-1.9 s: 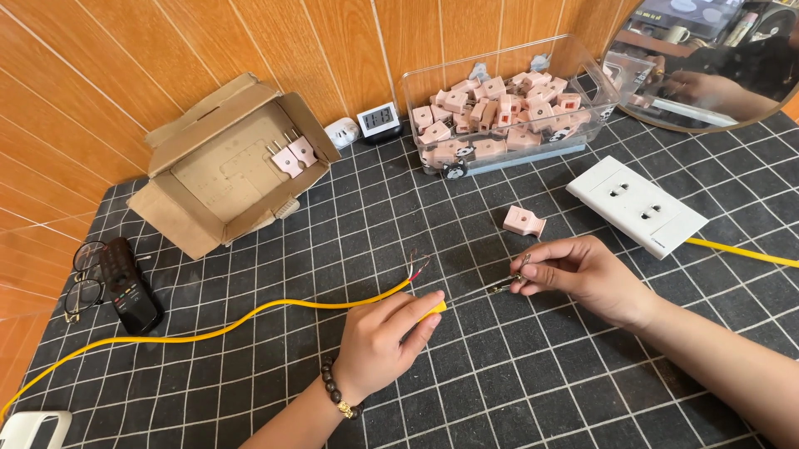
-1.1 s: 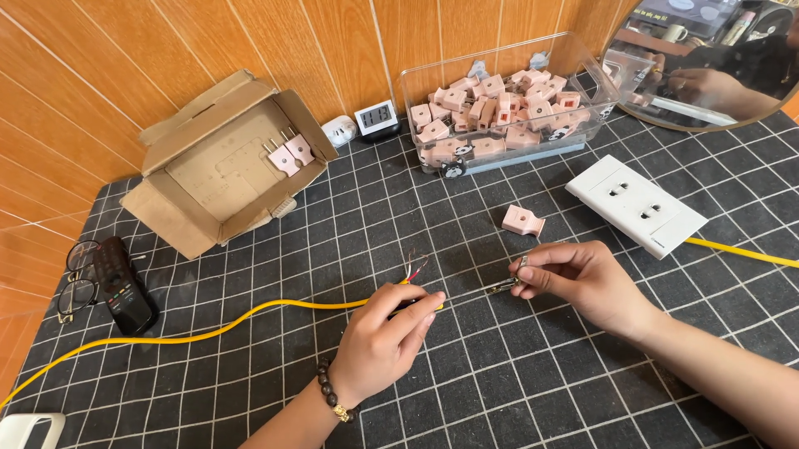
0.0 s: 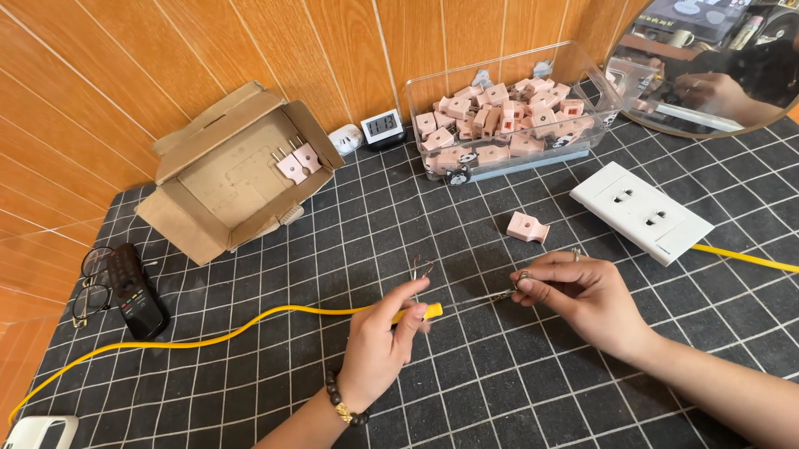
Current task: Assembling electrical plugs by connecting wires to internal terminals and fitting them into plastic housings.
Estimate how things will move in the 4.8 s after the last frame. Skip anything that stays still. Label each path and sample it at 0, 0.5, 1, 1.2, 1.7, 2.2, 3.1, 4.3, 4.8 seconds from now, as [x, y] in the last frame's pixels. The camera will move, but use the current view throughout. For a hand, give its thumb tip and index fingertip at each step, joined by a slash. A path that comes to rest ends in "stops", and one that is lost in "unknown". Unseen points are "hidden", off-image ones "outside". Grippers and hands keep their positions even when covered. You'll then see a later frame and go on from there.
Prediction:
yellow and blue screwdriver: [433, 311] [436, 314] [432, 307] [430, 306] [433, 310] [433, 310] [434, 310] [447, 320] [438, 313]
metal plug pin with screw terminal: [518, 284] [518, 282] [518, 279] [520, 264] [502, 261] stops
metal plug pin with screw terminal: [502, 297] [502, 297] [502, 297] [502, 297] [502, 297] [519, 293] [523, 280] stops
left hand: [423, 311]/[426, 282] [430, 322]/[434, 298] [421, 309]/[427, 292] [420, 308]/[425, 291] [423, 311]/[427, 296] [422, 310]/[428, 302] [432, 317]/[435, 303] [442, 331]/[448, 311] [439, 324]/[443, 303]
right hand: [524, 289]/[512, 278] [523, 287]/[511, 279] [523, 283]/[510, 278] [524, 270]/[516, 264] [522, 285]/[516, 275] [523, 299]/[517, 288] [530, 284]/[515, 277] [529, 286]/[519, 280] [526, 290]/[514, 282]

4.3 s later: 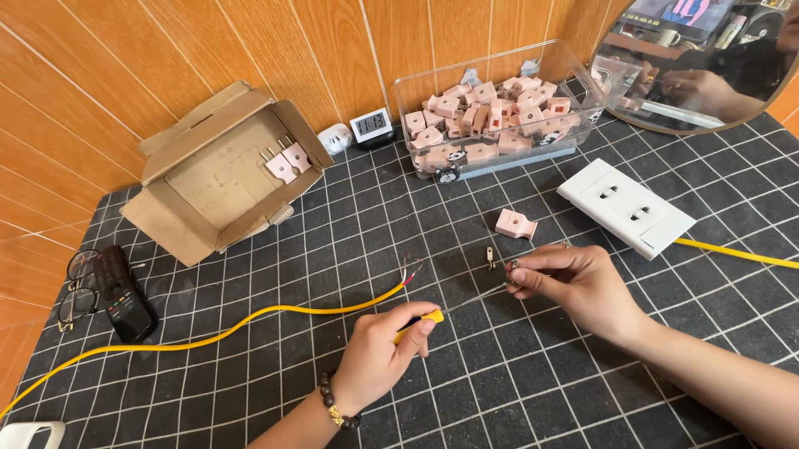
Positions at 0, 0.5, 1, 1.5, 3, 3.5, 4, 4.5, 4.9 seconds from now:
yellow and blue screwdriver: [434, 317] [424, 309] [426, 306] [430, 316] [446, 335] stops
yellow cable with stripped wire ends: [222, 334] [222, 334] [222, 334] [222, 334] [227, 338] [251, 348] [253, 354] [255, 349] [259, 347]
metal plug pin with screw terminal: [512, 276] [507, 278] [506, 279] [504, 279] [509, 265] [498, 291] [492, 301] [504, 275] [497, 296]
left hand: [431, 327]/[437, 308] [428, 321]/[431, 300] [427, 320]/[429, 295] [410, 306]/[428, 313] [417, 307]/[419, 291] [436, 333]/[451, 318] [440, 333]/[456, 313] [441, 328]/[442, 314] [451, 335]/[449, 325]
right hand: [516, 282]/[506, 276] [513, 286]/[502, 279] [510, 286]/[500, 281] [508, 286]/[499, 283] [510, 268]/[503, 266] [502, 295]/[486, 292] [498, 305]/[483, 299] [510, 280]/[495, 276] [502, 299]/[488, 294]

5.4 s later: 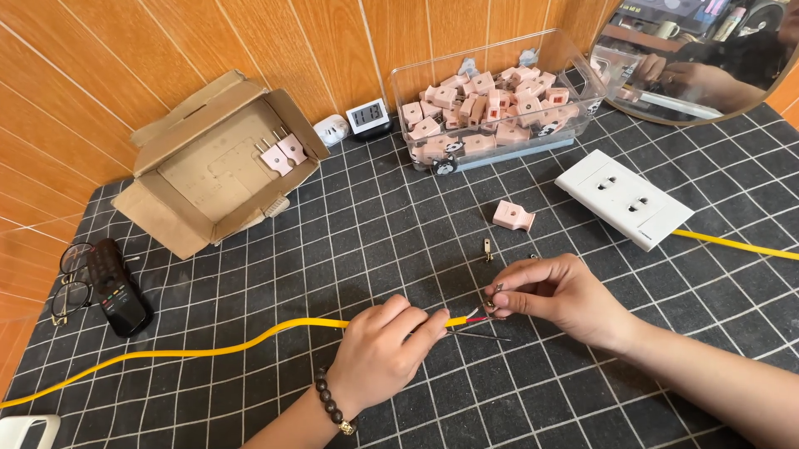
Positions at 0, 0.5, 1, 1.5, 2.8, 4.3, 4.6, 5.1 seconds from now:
yellow and blue screwdriver: [452, 332] [452, 332] [452, 332] [446, 344] [421, 304] [412, 294] [427, 344] [419, 342]
metal plug pin with screw terminal: [493, 298] [498, 307] [498, 273] [509, 246] [495, 275] [495, 269] [499, 265] [486, 249]
left hand: [444, 327]/[444, 315] [444, 330]/[445, 319] [442, 333]/[454, 318] [447, 348]/[431, 338] [412, 321]/[422, 308] [410, 305]/[417, 284] [438, 331]/[433, 318] [430, 321]/[430, 317]
right hand: [499, 305]/[490, 298] [501, 313]/[491, 312] [503, 276]/[487, 275] [515, 249]/[503, 246] [497, 278]/[487, 276] [501, 269]/[489, 272] [502, 266]/[490, 266] [514, 256]/[498, 257]

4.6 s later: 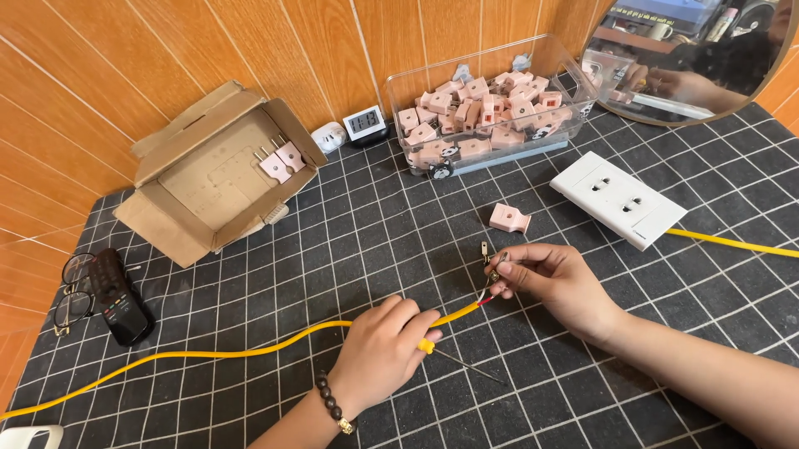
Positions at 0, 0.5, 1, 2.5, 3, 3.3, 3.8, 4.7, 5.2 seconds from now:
yellow and blue screwdriver: [426, 345] [419, 343] [421, 344] [439, 383] [440, 391] [433, 381] [439, 385] [441, 384] [410, 346]
metal plug pin with screw terminal: [497, 267] [483, 251] [484, 257] [453, 308] [457, 314] [451, 304] [454, 307] [456, 304] [470, 250]
left hand: [438, 334]/[433, 321] [429, 324]/[429, 320] [430, 323]/[431, 317] [466, 343]/[457, 344] [469, 351]/[461, 352] [465, 341]/[455, 342] [469, 344]/[459, 342] [472, 355]/[457, 341] [430, 325]/[426, 325]
right hand: [500, 267]/[488, 268] [511, 257]/[495, 259] [499, 278]/[497, 280] [470, 337]/[472, 351] [472, 351]/[476, 364] [473, 335]/[469, 347] [470, 343]/[474, 352] [471, 333]/[476, 342] [506, 273]/[499, 274]

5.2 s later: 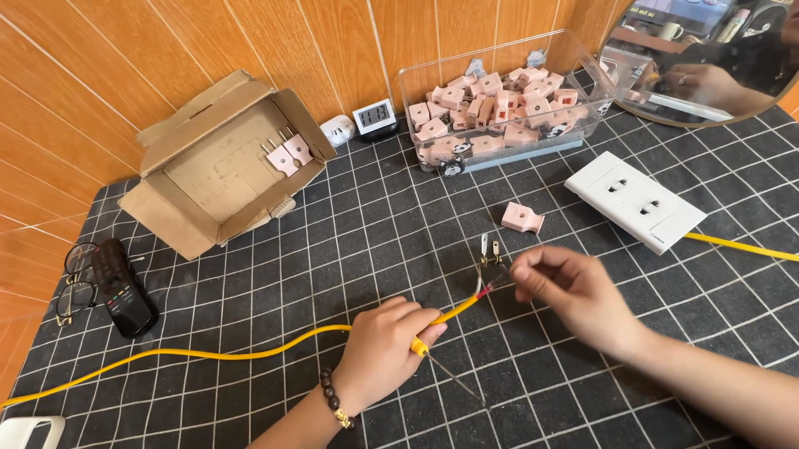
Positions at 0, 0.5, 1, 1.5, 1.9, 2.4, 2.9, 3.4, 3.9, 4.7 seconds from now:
yellow and blue screwdriver: [419, 347] [417, 344] [418, 348] [422, 355] [423, 359] [421, 363] [415, 355] [411, 351] [412, 346] [393, 325]
metal plug pin with screw terminal: [496, 252] [502, 259] [507, 265] [513, 265] [510, 272] [509, 276] [515, 270] [516, 269] [520, 268] [513, 270]
metal plug pin with screw terminal: [483, 249] [473, 247] [479, 253] [488, 259] [491, 259] [495, 268] [494, 267] [494, 263] stops
left hand: [441, 326]/[436, 325] [440, 324]/[439, 321] [442, 326]/[435, 332] [447, 333]/[442, 340] [450, 336]/[446, 338] [452, 340]/[448, 344] [449, 338]/[451, 334] [448, 335]/[451, 328] [441, 324]/[442, 325] [426, 318]/[411, 276]
right hand: [521, 275]/[513, 276] [512, 272]/[491, 246] [513, 277]/[511, 261] [517, 270]/[513, 268] [516, 280]/[511, 276] [519, 277]/[507, 272] [522, 270]/[506, 274] [524, 268]/[510, 270] [528, 266]/[515, 262] [521, 277]/[508, 267]

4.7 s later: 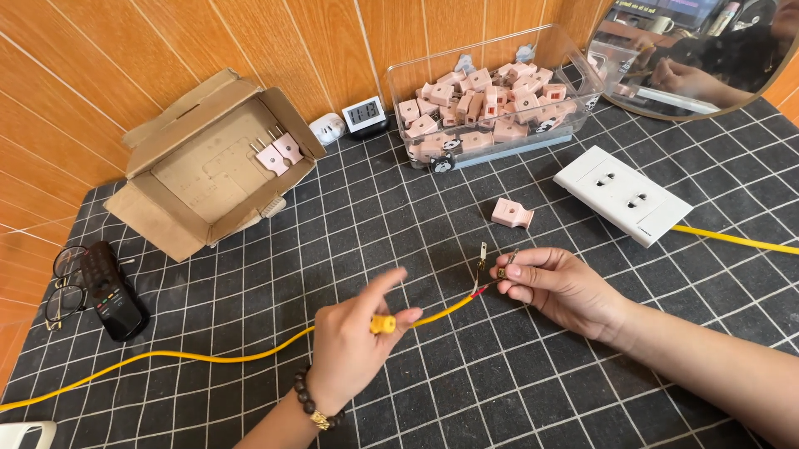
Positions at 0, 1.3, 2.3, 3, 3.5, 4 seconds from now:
yellow and blue screwdriver: [385, 324] [426, 304] [437, 313] [418, 289] [399, 289] [399, 289]
metal plug pin with screw terminal: [504, 266] [496, 274] [496, 276] [494, 275] [484, 262] [450, 240]
metal plug pin with screw terminal: [482, 256] [481, 267] [487, 270] [483, 267] [473, 261] [436, 235]
left hand: [417, 316]/[402, 274] [410, 314]/[419, 305] [431, 330]/[439, 317] [418, 310]/[419, 294] [435, 325]/[434, 322] [421, 310]/[418, 308]
right hand: [512, 273]/[500, 263] [501, 282]/[491, 277] [503, 283]/[494, 277] [503, 276]/[490, 275] [530, 230]/[518, 203] [516, 237]/[516, 222]

